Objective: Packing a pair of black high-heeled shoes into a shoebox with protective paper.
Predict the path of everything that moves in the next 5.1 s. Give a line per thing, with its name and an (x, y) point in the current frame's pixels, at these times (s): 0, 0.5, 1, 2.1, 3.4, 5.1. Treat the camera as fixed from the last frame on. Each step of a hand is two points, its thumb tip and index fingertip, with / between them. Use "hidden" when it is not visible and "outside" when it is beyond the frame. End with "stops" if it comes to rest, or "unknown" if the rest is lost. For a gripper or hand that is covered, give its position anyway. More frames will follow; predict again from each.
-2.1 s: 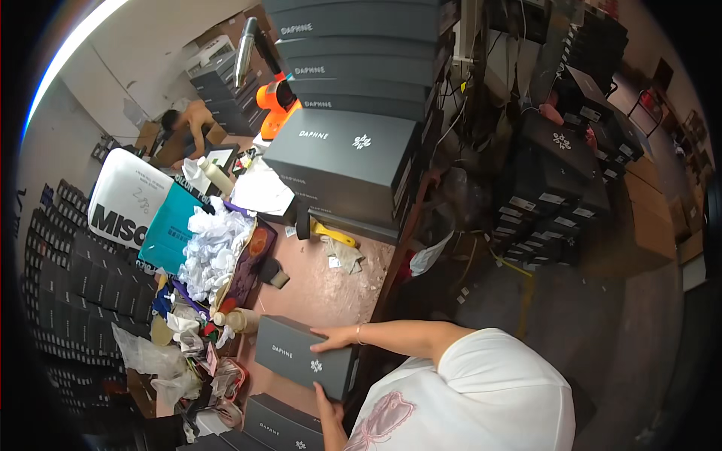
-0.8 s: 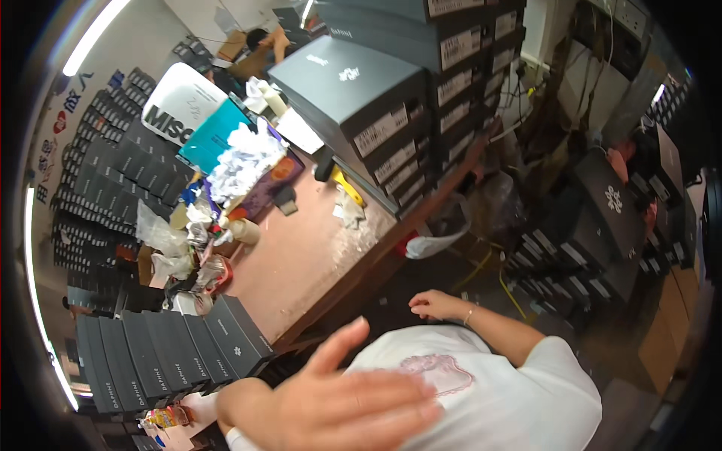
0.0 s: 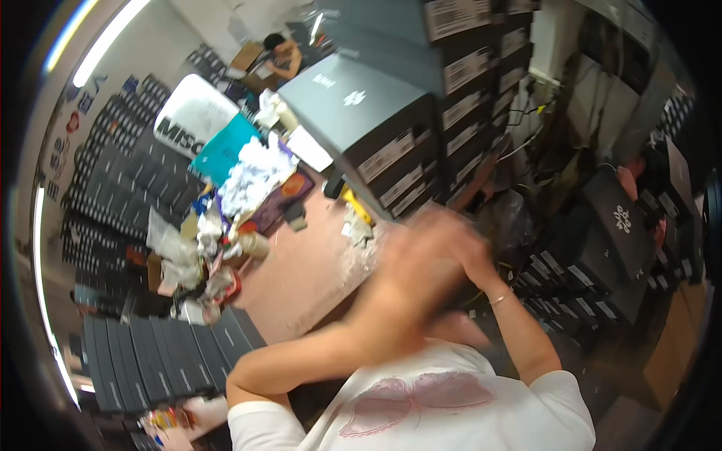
dark grey Daphne shoebox: (354, 113) (348, 124) (331, 146) (380, 130) (370, 132) (370, 132)
dark grey Daphne shoebox: (389, 186) (377, 202) (388, 212) (620, 216) (433, 30) hidden
left hand: (460, 325)/(471, 249) (319, 169)/(344, 171) (308, 197)/(331, 188) (358, 161)/(345, 153) (332, 297)/(320, 288) (269, 299)/(285, 299)
right hand: (452, 244)/(447, 232) (425, 189)/(422, 175) (422, 178)/(431, 180) unknown

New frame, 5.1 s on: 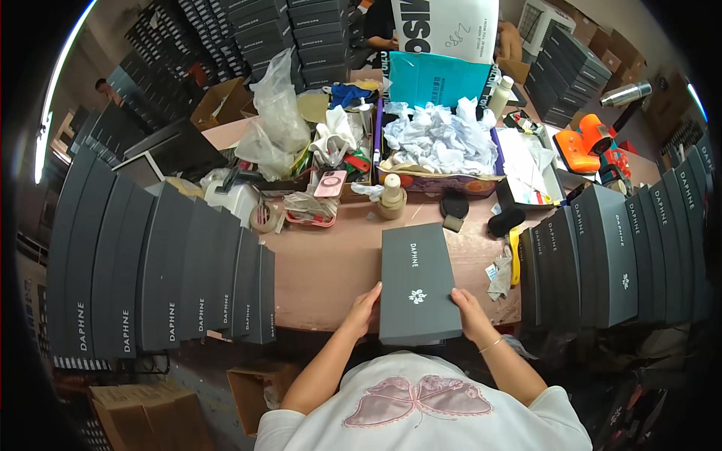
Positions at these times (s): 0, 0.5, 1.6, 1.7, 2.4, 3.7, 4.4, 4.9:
grey shoebox base: (420, 295) (419, 291) (410, 284) stops
grey shoebox lid: (417, 280) (326, 284) stops
black high-heeled shoe: hidden hidden (406, 289) (406, 289) (406, 289) (436, 290) (494, 274) (494, 274)
translucent white shoe bag: hidden hidden (408, 284) (408, 284) (408, 284) (436, 290) (494, 274) (494, 274)
white ribbed foam sheet: hidden (419, 290) (369, 269) (368, 270) (368, 268) (368, 268) (393, 277) (388, 286)
small white tag card: hidden hidden (405, 280) (407, 280) (367, 288) (362, 261) (388, 283) (389, 284)
left hand: (379, 285)/(388, 291) (337, 297)/(334, 284) (386, 313)/(386, 289) (388, 311)/(388, 291) (373, 301)/(381, 295) (368, 293)/(378, 291) (391, 303)/(387, 289) (392, 297)/(393, 292)
right hand: (450, 293)/(444, 292) (432, 321)/(445, 303) (409, 313)/(416, 294) (413, 312)/(420, 293) (411, 317)/(409, 309) (434, 311)/(447, 291) (440, 296)/(444, 287) (386, 341)/(385, 331)

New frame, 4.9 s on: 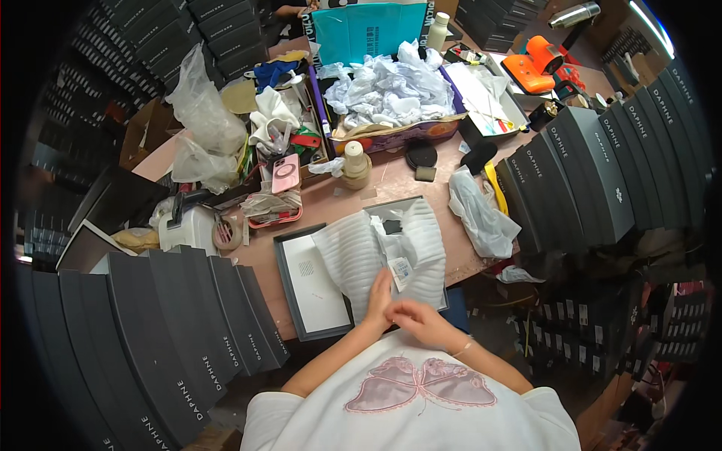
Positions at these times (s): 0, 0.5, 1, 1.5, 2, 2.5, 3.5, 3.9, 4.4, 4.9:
grey shoebox base: (404, 257) (404, 257) (392, 258) (383, 252) stops
black high-heeled shoe: (393, 237) (393, 237) (393, 237) (363, 255) (361, 262) (358, 290) (484, 242) (411, 291) (393, 318) (427, 265)
translucent white shoe bag: (393, 246) (393, 246) (393, 246) (374, 259) (376, 263) (379, 262) (405, 272) (402, 228) stops
white ribbed foam sheet: (378, 259) (444, 237) (352, 242) stops
white oval shoe insert: hidden hidden hidden hidden hidden hidden (436, 231) (392, 261) (393, 276) (409, 274)
left hand: (390, 272)/(387, 265) (382, 282)/(369, 266) (369, 283)/(362, 266) (384, 291)/(383, 265) (386, 302)/(392, 293) (341, 261)/(374, 253) (411, 289)/(418, 282) (392, 283)/(401, 276) (374, 286)/(397, 276) (385, 275)/(401, 273)
right hand: (404, 321)/(397, 311) (424, 285)/(421, 259) (427, 249)/(418, 236) (384, 253)/(392, 233) (393, 236)/(389, 234) (422, 220)/(399, 215) (445, 305)/(461, 288) (409, 268)/(409, 257) (404, 283)/(404, 272) (411, 283)/(410, 271)

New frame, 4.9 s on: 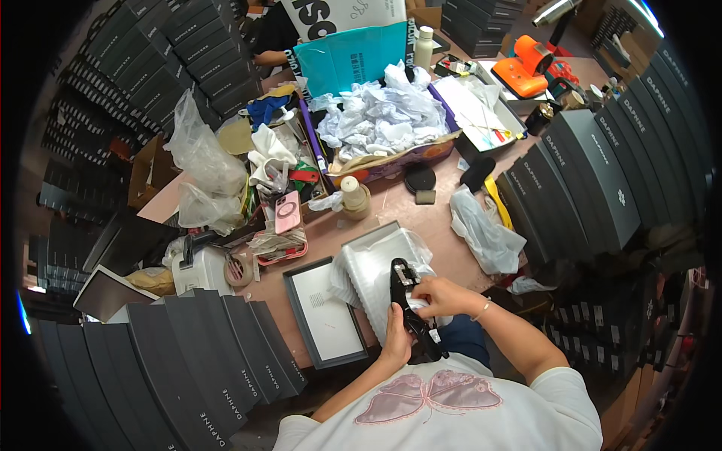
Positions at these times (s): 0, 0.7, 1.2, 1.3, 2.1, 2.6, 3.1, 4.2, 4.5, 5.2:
black high-heeled shoe: (486, 231) (486, 231) (486, 231) (486, 231) (486, 231) (486, 231) (459, 246) (407, 298) (374, 313) (386, 329)
black high-heeled shoe: (415, 312) (402, 293) (401, 305) (403, 308) (396, 301) (398, 293) (401, 300) (386, 311) stops
translucent white shoe bag: (486, 231) (486, 231) (486, 231) (486, 231) (486, 231) (486, 231) (453, 246) (288, 290) (303, 302) (303, 302)
white oval shoe insert: hidden hidden hidden hidden hidden hidden hidden (390, 291) (360, 299) (380, 302)
white oval shoe insert: (415, 301) (393, 281) hidden hidden hidden hidden hidden hidden hidden hidden
left hand: (392, 304)/(409, 300) (382, 291)/(404, 287) (386, 296)/(403, 296) (385, 296)/(402, 296) (387, 307)/(401, 306) (390, 301)/(393, 297) (406, 280)/(388, 261) (257, 308)/(254, 289) (329, 302)/(364, 292) (360, 317)/(386, 307)
right hand: (418, 310)/(416, 298) (402, 290)/(395, 282) (374, 261)/(377, 255) (367, 262)/(369, 253) (393, 155)/(393, 155) (446, 192)/(452, 181) (451, 262)/(449, 254) (438, 326)/(434, 301) (402, 360)/(397, 329) (376, 308)/(378, 304)

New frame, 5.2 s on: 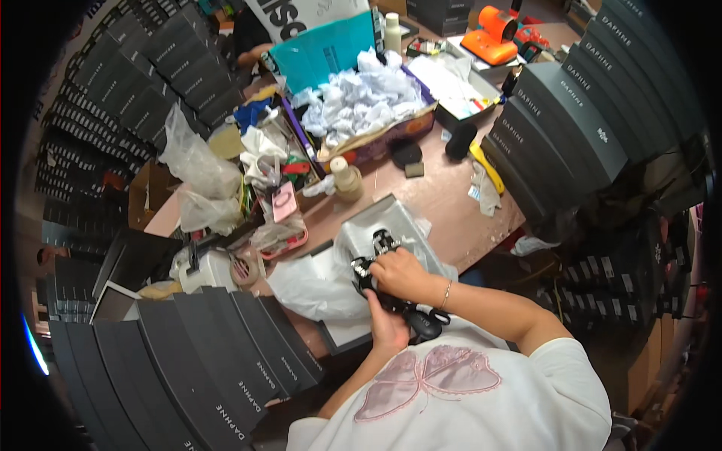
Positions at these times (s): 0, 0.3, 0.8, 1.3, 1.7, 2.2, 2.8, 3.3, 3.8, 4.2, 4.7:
black high-heeled shoe: (393, 300) (402, 287) (384, 239) (397, 249) (385, 270) (380, 301) (380, 302) (374, 311) (382, 308) stops
white oval shoe insert: (383, 274) (391, 275) (376, 228) (394, 241) (371, 255) (384, 237) (372, 236) (372, 236) (371, 232) (369, 301) (365, 296)
crumpled white paper wad: hidden hidden (374, 123) (364, 135) hidden hidden hidden hidden hidden hidden hidden
left hand: (365, 291)/(391, 279) (370, 282)/(392, 270) (353, 235)/(386, 223) (366, 245)/(398, 234) (353, 265)/(383, 251) (351, 297)/(381, 287) (325, 285)/(348, 275) (315, 286)/(340, 279) (339, 291)/(370, 278) (338, 297)/(367, 285) (344, 296)/(371, 283)
right hand: (380, 281)/(381, 276) (399, 280)/(402, 273) (383, 125)/(387, 125) (368, 146)/(369, 144) (387, 250)/(385, 243) (399, 253)/(393, 241) (341, 300)/(361, 297) (350, 332)/(359, 314) (377, 237)/(378, 230) (396, 300)/(385, 291) (380, 307)/(380, 304)

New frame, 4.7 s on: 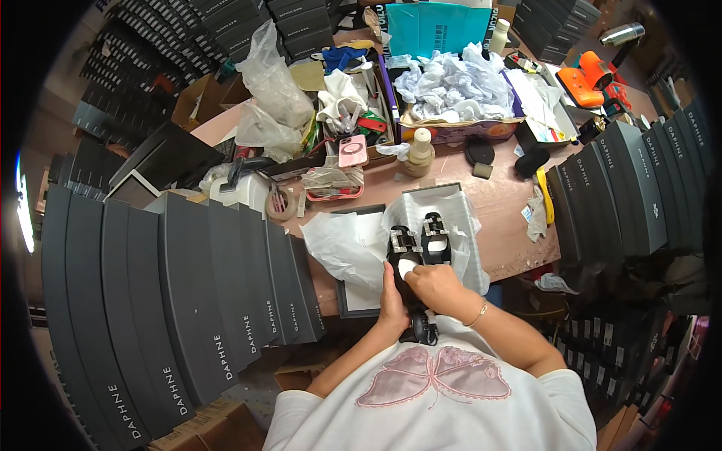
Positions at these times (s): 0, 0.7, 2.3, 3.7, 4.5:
black high-heeled shoe: (410, 282) (372, 255) (379, 248) stops
left hand: (384, 261)/(413, 259) (354, 243)/(365, 243) (449, 298)/(444, 285) (443, 241)/(445, 238) (447, 261)/(445, 253)
right hand: (415, 284)/(416, 281) (478, 233)/(476, 227) (437, 251)/(440, 250) (457, 238)/(457, 229) (435, 128)/(438, 123)

